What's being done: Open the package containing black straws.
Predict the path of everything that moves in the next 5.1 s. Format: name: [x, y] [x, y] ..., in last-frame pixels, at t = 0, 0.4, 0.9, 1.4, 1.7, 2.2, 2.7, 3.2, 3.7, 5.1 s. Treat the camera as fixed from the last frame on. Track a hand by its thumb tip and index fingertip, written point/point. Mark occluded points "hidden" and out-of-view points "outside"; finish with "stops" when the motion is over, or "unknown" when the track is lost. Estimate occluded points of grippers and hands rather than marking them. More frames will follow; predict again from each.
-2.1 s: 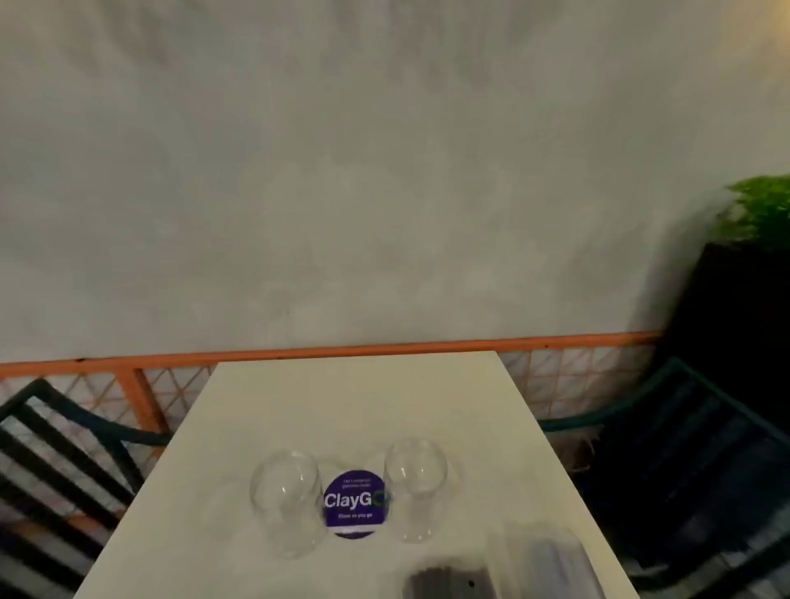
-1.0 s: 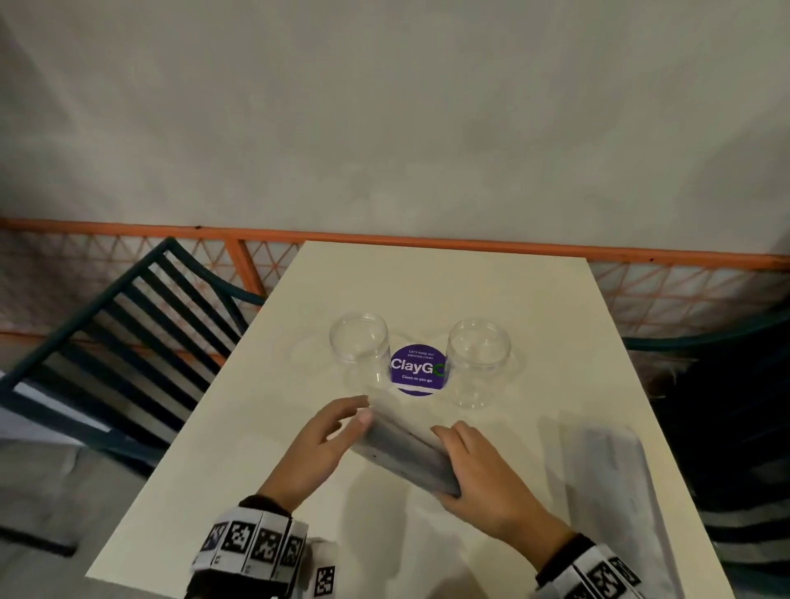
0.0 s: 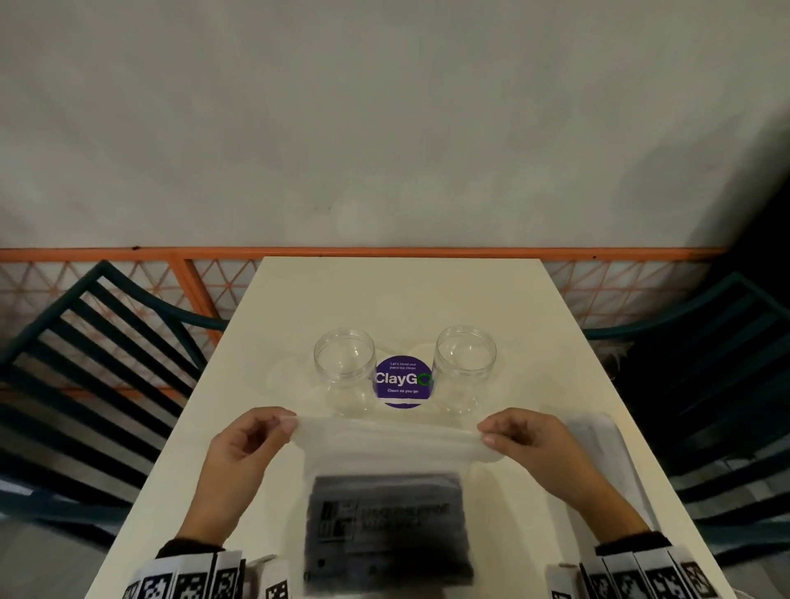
frosted plastic bag with printed slogan: [389, 500] [403, 497] [423, 511] [405, 506] [398, 506] [396, 496] [400, 490] [395, 490] [395, 485] [396, 462]
bunch of black straws: [388, 531] [402, 527] [419, 531] [399, 536] [395, 539] [392, 535] [400, 526] [394, 522] [395, 526] [399, 500]
left hand: [289, 424]/[295, 422] [401, 427]/[407, 410] [476, 454]/[472, 453] [397, 432]/[403, 438] [411, 430]/[405, 422] [336, 416]/[329, 425] [332, 426]/[314, 421] [325, 434]/[333, 423] [315, 431]/[312, 409] [319, 442]/[319, 443]
right hand: [482, 441]/[479, 433] [467, 447]/[472, 430] [467, 455]/[469, 457] [480, 437]/[481, 445] [471, 427]/[469, 429] [519, 414]/[515, 421] [473, 428]/[487, 423] [483, 424]/[491, 425] [479, 433]/[490, 414] [474, 418]/[483, 404]

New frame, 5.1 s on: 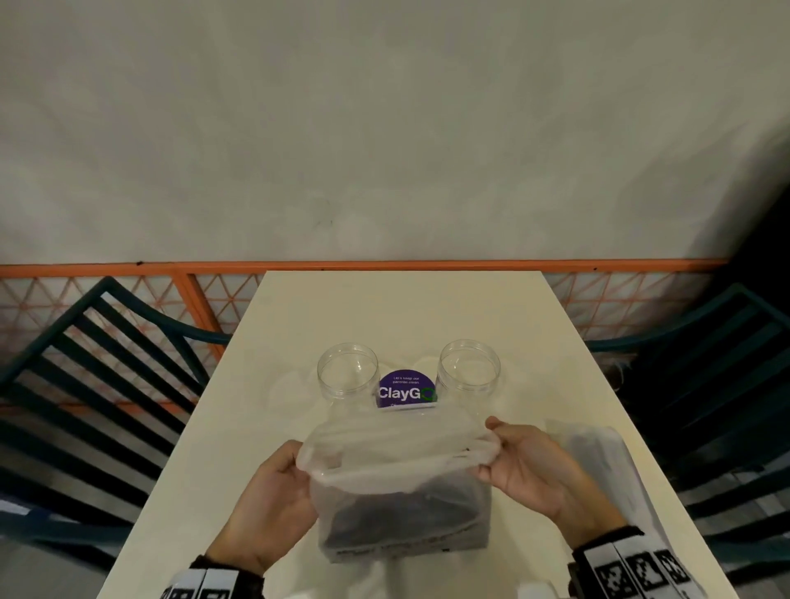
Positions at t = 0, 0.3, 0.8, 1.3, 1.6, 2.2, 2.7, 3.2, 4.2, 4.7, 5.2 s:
frosted plastic bag with printed slogan: [401, 482] [409, 480] [414, 481] [433, 507] [422, 504] [399, 497] [398, 489] [395, 499] [401, 490] [398, 495] [362, 509]
bunch of black straws: [405, 521] [409, 518] [416, 526] [436, 523] [420, 535] [401, 491] [410, 488] [396, 529] [401, 498] [402, 515] [375, 492]
left hand: [325, 464]/[324, 463] [364, 459]/[337, 467] [350, 446]/[379, 470] [353, 469]/[355, 481] [380, 513]/[360, 492] [330, 475]/[356, 486] [349, 495]/[341, 472] [323, 493]/[310, 486] [331, 491]/[311, 456] [340, 477]/[332, 478] [364, 466]/[346, 458]
right hand: [479, 435]/[489, 421] [480, 439]/[469, 428] [473, 440]/[467, 428] [493, 461]/[499, 455] [492, 464]/[485, 457] [463, 475]/[451, 458] [463, 475]/[470, 438] [467, 470]/[456, 465] [479, 480]/[499, 471] [444, 463]/[435, 456] [352, 497]/[348, 478]

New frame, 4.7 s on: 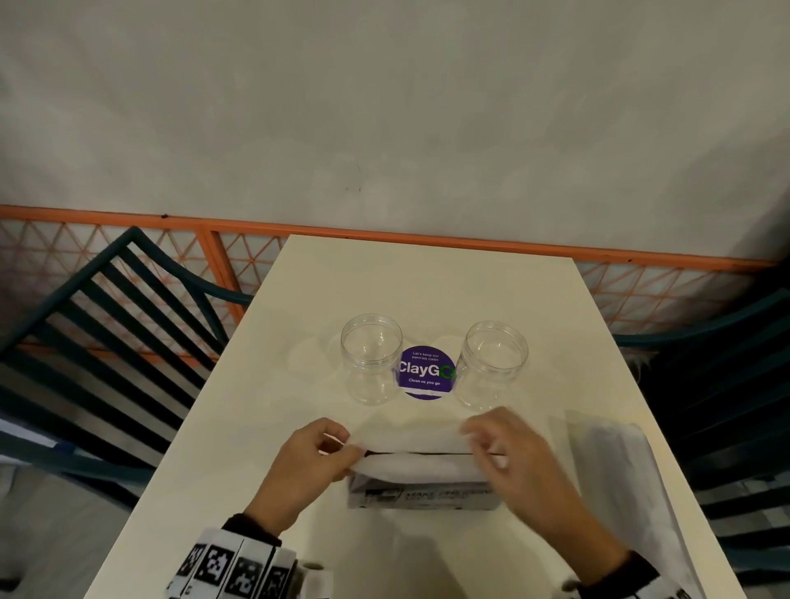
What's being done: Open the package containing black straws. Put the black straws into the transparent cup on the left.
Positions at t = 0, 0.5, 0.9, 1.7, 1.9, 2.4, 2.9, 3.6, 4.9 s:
frosted plastic bag with printed slogan: [420, 469] [385, 480] [408, 450] [416, 468] [410, 466] [388, 450] [373, 469] [357, 473] [403, 452]
bunch of black straws: [422, 489] [398, 465] [397, 447] [407, 461] [407, 461] [427, 431] [405, 434] [398, 437] [396, 392]
left hand: [361, 446]/[353, 446] [390, 439]/[373, 429] [339, 445]/[329, 378] [369, 433]/[361, 407] [361, 432]/[357, 423] [371, 425]/[363, 425] [341, 433]/[349, 403] [324, 422]/[327, 383] [390, 473]/[387, 449]
right hand: [469, 444]/[460, 436] [374, 467]/[369, 448] [436, 429]/[431, 432] [421, 516]/[429, 459] [437, 445]/[427, 429] [414, 451]/[423, 399] [393, 508]/[410, 393] [392, 507]/[385, 427] [430, 446]/[428, 417]

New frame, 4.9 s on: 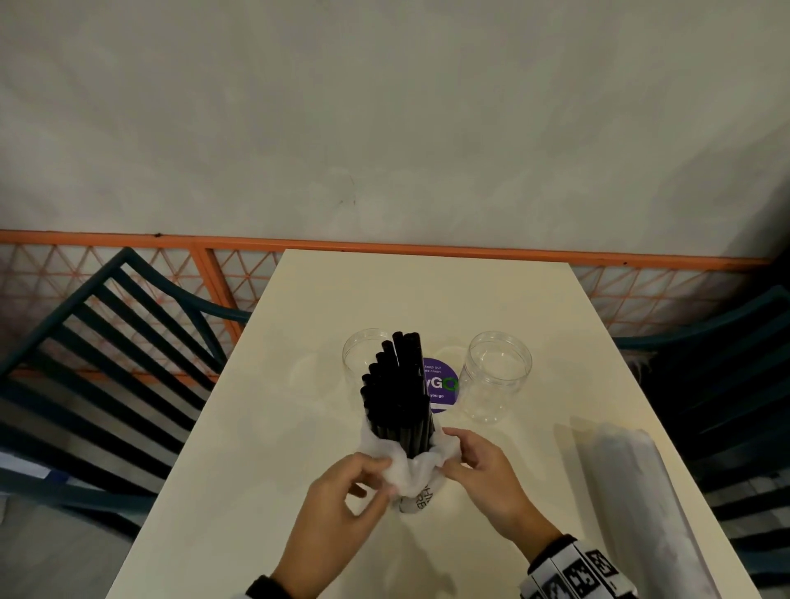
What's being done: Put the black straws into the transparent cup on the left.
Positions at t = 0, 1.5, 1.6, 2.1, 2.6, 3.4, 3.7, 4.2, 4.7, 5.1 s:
frosted plastic bag with printed slogan: [411, 472] [434, 491] [432, 495] [424, 500] [460, 335] [388, 298] [368, 307] [362, 273] [336, 319] [357, 453]
bunch of black straws: [401, 410] [426, 449] [426, 438] [421, 429] [400, 335] [382, 315] [367, 359] [376, 350] stops
left hand: [400, 497]/[395, 471] [455, 416]/[448, 380] [457, 426]/[437, 372] [433, 423]/[430, 396] [338, 321]/[339, 277] [401, 361]/[349, 321] [355, 355]/[335, 304] [333, 314]/[328, 288] [334, 364]/[322, 360] [255, 504]/[254, 512]
right hand: [437, 463]/[435, 433] [421, 487]/[429, 437] [424, 481]/[426, 438] [407, 494]/[421, 451] [443, 345]/[443, 306] [378, 359]/[361, 340] [391, 373]/[332, 317] [421, 310]/[407, 273] [373, 375]/[372, 348] [444, 431]/[451, 420]

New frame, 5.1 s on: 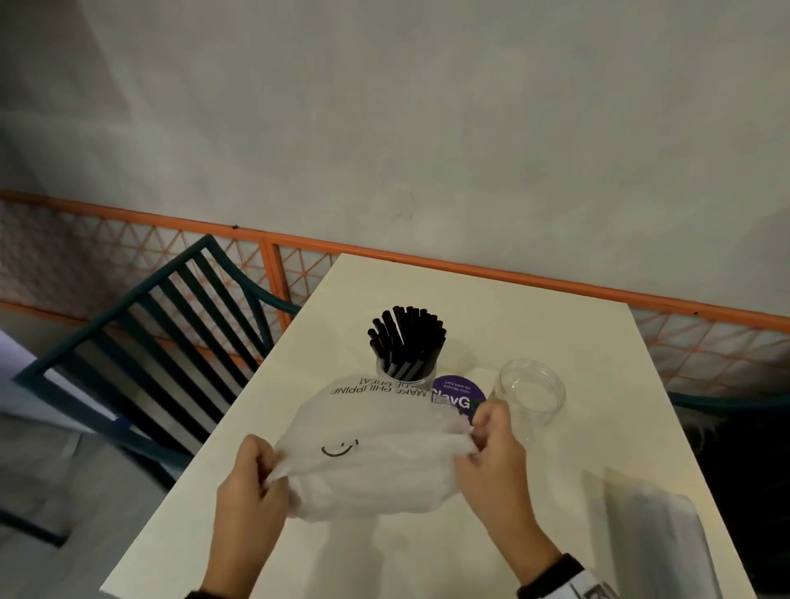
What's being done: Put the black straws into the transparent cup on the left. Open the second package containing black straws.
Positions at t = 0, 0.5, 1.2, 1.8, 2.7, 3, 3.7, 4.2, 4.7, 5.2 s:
frosted plastic bag with printed slogan: [373, 451] [378, 542] [308, 505] [302, 521] [295, 490] stops
black-zippered bag of black straws: [657, 541] [657, 541] [657, 541] [657, 541] outside [594, 574] outside [571, 595] [536, 554] [542, 548]
left hand: [274, 474]/[272, 480] [338, 572]/[318, 572] [229, 545]/[218, 542] [277, 575]/[281, 524] [414, 526]/[425, 514] [502, 515]/[503, 494] [488, 498]/[498, 494] [507, 465]/[502, 453] [426, 407]/[438, 411] [506, 419]/[507, 403]
right hand: [459, 446]/[467, 436] [426, 548]/[420, 529] [385, 537]/[389, 533] [314, 546]/[332, 517] [641, 591]/outside [583, 598]/[610, 553] [571, 546]/[552, 524] [515, 477]/[503, 455] [594, 464]/[601, 461] [649, 475]/[660, 471]

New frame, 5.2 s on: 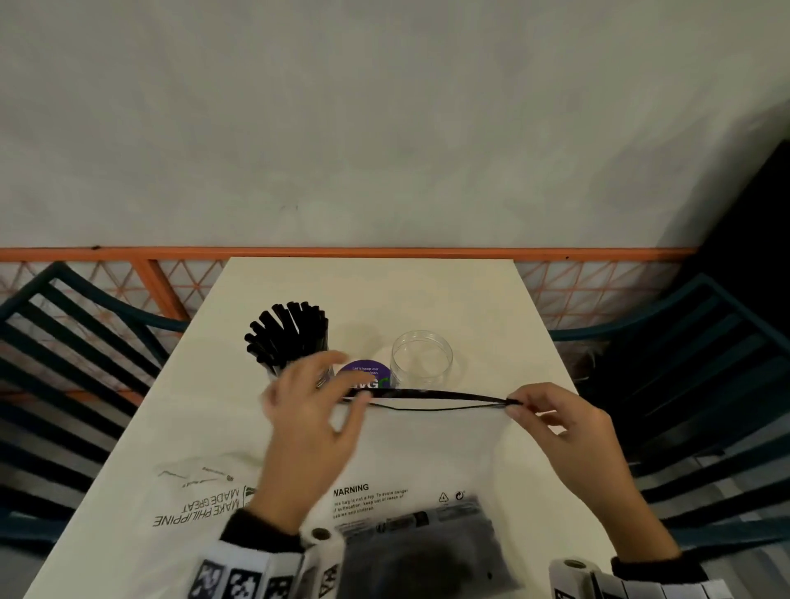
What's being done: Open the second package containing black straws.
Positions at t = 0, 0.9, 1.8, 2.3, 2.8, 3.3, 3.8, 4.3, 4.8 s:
black-zippered bag of black straws: [413, 509] [423, 505] [412, 491] [409, 479] [416, 450] [409, 460] [443, 453] [420, 479] [406, 468]
left hand: [369, 396]/[373, 381] [388, 430]/[402, 398] [341, 404]/[346, 402] [353, 432]/[354, 412] [364, 413]/[348, 388] [364, 416]/[370, 407] [362, 459]/[364, 452] [349, 447]/[363, 460] [351, 453]/[350, 433]
right hand: [508, 413]/[510, 408] [480, 415]/[485, 402] [475, 393]/[489, 383] [494, 418]/[500, 412] [507, 388]/[500, 396] [456, 444]/[470, 461] [503, 401]/[490, 397] [499, 430]/[502, 421] [509, 451]/[517, 435]

